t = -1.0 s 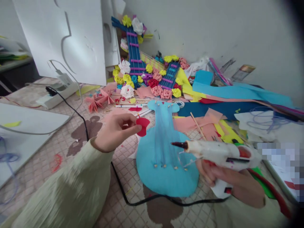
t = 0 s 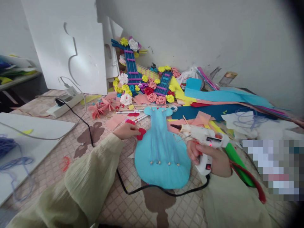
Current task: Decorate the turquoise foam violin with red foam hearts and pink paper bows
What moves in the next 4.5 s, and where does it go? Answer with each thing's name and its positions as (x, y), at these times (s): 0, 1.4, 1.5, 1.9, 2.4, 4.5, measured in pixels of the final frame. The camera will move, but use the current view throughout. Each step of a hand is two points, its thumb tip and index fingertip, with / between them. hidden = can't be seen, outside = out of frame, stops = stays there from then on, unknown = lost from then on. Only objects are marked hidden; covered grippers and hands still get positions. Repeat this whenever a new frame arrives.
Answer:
right hand: (196, 146)/(198, 157) (194, 147)/(195, 158) (194, 147)/(195, 158) (194, 147)/(195, 157) (193, 147)/(195, 158) (196, 181)/(185, 163)

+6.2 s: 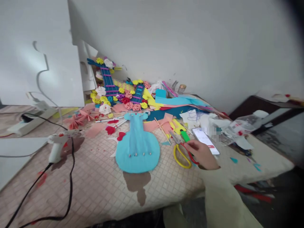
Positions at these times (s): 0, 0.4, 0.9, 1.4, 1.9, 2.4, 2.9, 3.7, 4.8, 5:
thin wooden stick: (162, 130) (163, 129) (165, 129) (147, 109) (138, 133) (141, 130) (132, 137) (134, 138) stops
right hand: (184, 144)/(184, 146) (166, 136)/(167, 136) (170, 135)/(171, 137) (138, 121)/(140, 121) (130, 131)/(127, 131) (141, 126)/(141, 123) (134, 138)/(132, 138) (135, 138)/(133, 139) (137, 137)/(135, 138) (137, 137)/(136, 139)

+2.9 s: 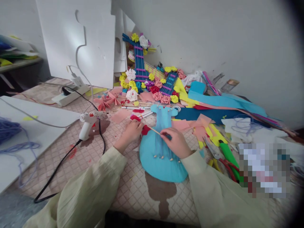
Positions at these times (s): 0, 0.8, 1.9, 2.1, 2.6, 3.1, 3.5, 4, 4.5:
left hand: (142, 124)/(143, 130) (145, 126)/(144, 132) (146, 128)/(145, 133) stops

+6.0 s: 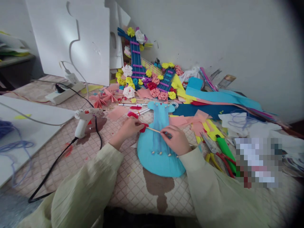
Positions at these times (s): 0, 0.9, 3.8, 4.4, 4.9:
red foam heart: (143, 128) (143, 128) (156, 155) (155, 154) (152, 156)
turquoise foam violin: (161, 144) (161, 144) (207, 168) (202, 167) (198, 168)
thin wooden stick: (162, 133) (167, 130) (295, 175) (285, 170) (275, 168)
left hand: (144, 125)/(143, 128) (143, 122)/(140, 130) (156, 159)/(161, 151) (152, 162)/(157, 156) (153, 163)/(158, 157)
right hand: (163, 133)/(161, 134) (169, 129)/(166, 130) (265, 172)/(255, 158) (259, 170)/(248, 157) (252, 169)/(243, 157)

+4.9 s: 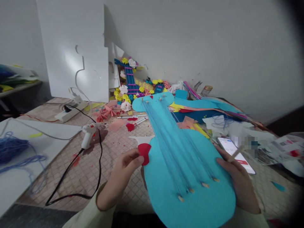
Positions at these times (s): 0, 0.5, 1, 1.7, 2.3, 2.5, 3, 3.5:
red foam heart: (144, 153) (143, 157) (143, 156) (143, 151) (137, 128) (140, 132) (142, 137) (142, 137)
turquoise foam violin: (181, 160) (180, 164) (180, 164) (175, 164) (156, 145) (157, 150) (159, 152) (161, 153)
thin wooden stick: (235, 155) (234, 156) (233, 157) (223, 158) (194, 126) (183, 125) (184, 128) (184, 128)
left hand: (145, 157)/(149, 154) (147, 156)/(148, 160) (144, 156)/(148, 156) (145, 154)/(147, 151) (140, 153)/(137, 141) (140, 155)/(140, 142) (136, 169)/(137, 154) (145, 170)/(148, 162)
right hand: (215, 156)/(212, 149) (215, 158)/(213, 150) (215, 160)/(212, 150) (210, 160)/(207, 151) (195, 131)/(191, 129) (188, 124)/(187, 122) (170, 132)/(170, 138) (166, 137)/(164, 133)

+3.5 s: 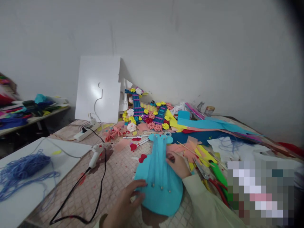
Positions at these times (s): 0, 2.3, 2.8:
pink pleated paper bow: (118, 131) (121, 120) (166, 146)
left hand: (143, 195)/(147, 186) (129, 121)/(127, 120) (166, 159)/(168, 154)
right hand: (167, 159)/(165, 155) (177, 148)/(175, 153) (169, 156)/(163, 150)

